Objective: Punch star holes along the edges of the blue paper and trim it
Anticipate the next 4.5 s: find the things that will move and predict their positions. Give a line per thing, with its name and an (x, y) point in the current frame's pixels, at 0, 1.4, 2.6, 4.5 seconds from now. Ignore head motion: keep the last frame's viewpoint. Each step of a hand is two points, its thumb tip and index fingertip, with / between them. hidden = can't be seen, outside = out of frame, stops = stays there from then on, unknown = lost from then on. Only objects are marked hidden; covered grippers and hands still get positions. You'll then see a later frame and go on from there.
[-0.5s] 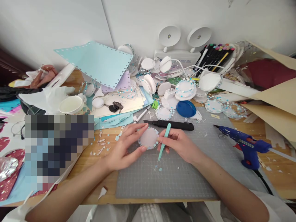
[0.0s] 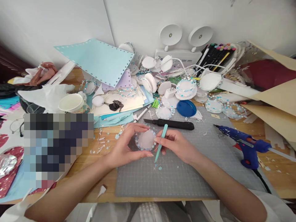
round white paper piece with blue star trim: (146, 140) (148, 154) (145, 163) (145, 163)
mint green tweezers: (161, 143) (179, 131) (164, 140) (173, 121)
left hand: (152, 157)/(149, 132) (152, 174)/(155, 144) (145, 139)/(141, 143) (16, 166)/(27, 167)
right hand: (155, 138)/(155, 142) (187, 113)/(178, 128) (163, 145)/(167, 141) (170, 121)/(171, 120)

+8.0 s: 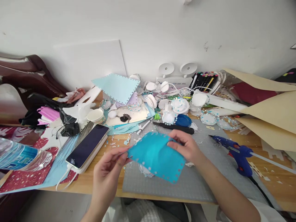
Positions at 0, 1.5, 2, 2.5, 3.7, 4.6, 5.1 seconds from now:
bright blue paper with punched edges: (156, 157) (198, 131) (159, 184) (159, 182) (156, 183) (150, 182) (152, 184)
left hand: (127, 155)/(128, 149) (163, 185)/(168, 165) (147, 165)/(149, 164) (142, 162)/(149, 162) (154, 185)/(152, 165) (139, 177)/(133, 155) (155, 196)/(156, 169)
right hand: (169, 141)/(171, 142) (193, 123)/(178, 133) (157, 169)/(159, 169) (159, 162)/(158, 165) (165, 187)/(157, 168) (173, 194)/(164, 176) (182, 140)/(179, 133)

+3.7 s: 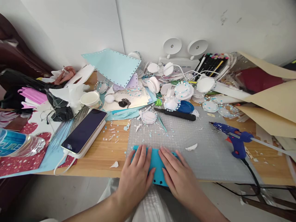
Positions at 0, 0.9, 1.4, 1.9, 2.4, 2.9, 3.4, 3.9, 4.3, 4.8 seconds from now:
black utility knife: (176, 114) (176, 114) (176, 114) (179, 118) (193, 174) (188, 163) (187, 159) (185, 161) (183, 157) (180, 154)
left hand: (155, 167)/(152, 150) (139, 161)/(133, 140) (155, 177)/(157, 153) (158, 175)/(157, 152) (154, 173)/(156, 150) (156, 174)/(156, 150) (156, 175)/(156, 150) (155, 175)/(160, 153) stops
right hand: (165, 169)/(158, 152) (172, 174)/(164, 160) (183, 126)/(180, 119) (185, 122)/(182, 119) (214, 187)/(198, 170) (210, 171)/(191, 160) (204, 166)/(186, 157) (204, 168)/(186, 157) (200, 162)/(184, 155) (195, 157)/(180, 153)

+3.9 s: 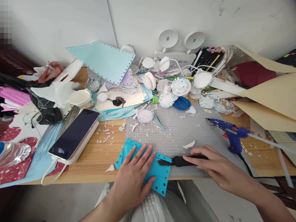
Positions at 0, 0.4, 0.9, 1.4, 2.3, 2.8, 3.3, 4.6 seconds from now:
bright blue paper with punched edges: (150, 167) (150, 167) (150, 168) (151, 169) (152, 174) stops
black utility knife: (184, 161) (182, 157) (179, 154) (176, 152) (178, 160) (174, 164) (175, 161) (167, 153)
left hand: (153, 177)/(158, 154) (154, 177)/(158, 154) (154, 177)/(158, 154) (153, 178)/(159, 156) (152, 182)/(152, 151) (151, 180)/(152, 152) (151, 180)/(153, 152) (154, 181)/(149, 149)
right hand: (202, 166)/(184, 156) (198, 160)/(182, 154) (194, 156)/(178, 152) (189, 152)/(172, 149) (194, 166)/(176, 158) (192, 175)/(176, 162) (191, 165)/(174, 158) (185, 156)/(167, 152)

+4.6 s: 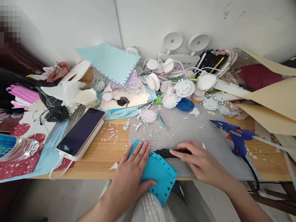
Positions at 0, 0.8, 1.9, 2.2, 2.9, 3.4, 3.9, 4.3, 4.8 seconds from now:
black utility knife: (171, 153) (170, 154) (167, 149) (165, 148) (167, 148) (167, 149) (166, 149) (167, 148) (162, 146)
left hand: (157, 180)/(153, 148) (156, 183)/(147, 145) (153, 177)/(148, 147) (153, 176)/(149, 146) (154, 178)/(144, 145) (153, 176)/(143, 144) (150, 173)/(142, 142) (136, 146)/(142, 143) (131, 157)/(142, 142)
right hand: (188, 157)/(170, 152) (187, 161)/(167, 152) (183, 154)/(166, 148) (181, 151)/(164, 147) (181, 152)/(166, 147) (180, 152)/(164, 148) (181, 153)/(165, 147) (178, 152)/(164, 143) (177, 148)/(159, 144)

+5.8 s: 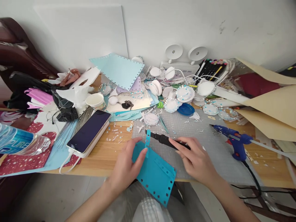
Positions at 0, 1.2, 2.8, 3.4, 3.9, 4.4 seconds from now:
mint green tweezers: (164, 125) (164, 125) (164, 125) (163, 122) (168, 118) hidden
bright blue paper with punched edges: (154, 173) (153, 171) (149, 166) (149, 166) (150, 166) (161, 160)
black utility knife: (169, 141) (201, 135) (200, 128) (206, 129) (206, 129) (185, 116)
narrow blue punched paper strip: (148, 141) hidden (119, 91) hidden hidden hidden
left hand: (144, 149)/(144, 140) (162, 175)/(163, 168) (116, 98)/(118, 100) (136, 135)/(134, 127) (137, 149)/(136, 148) (161, 143)/(158, 141)
right hand: (182, 150)/(169, 140) (211, 148)/(206, 135) (227, 167)/(215, 163) (168, 125)/(165, 123) (177, 122)/(169, 118) (187, 119)/(183, 115)

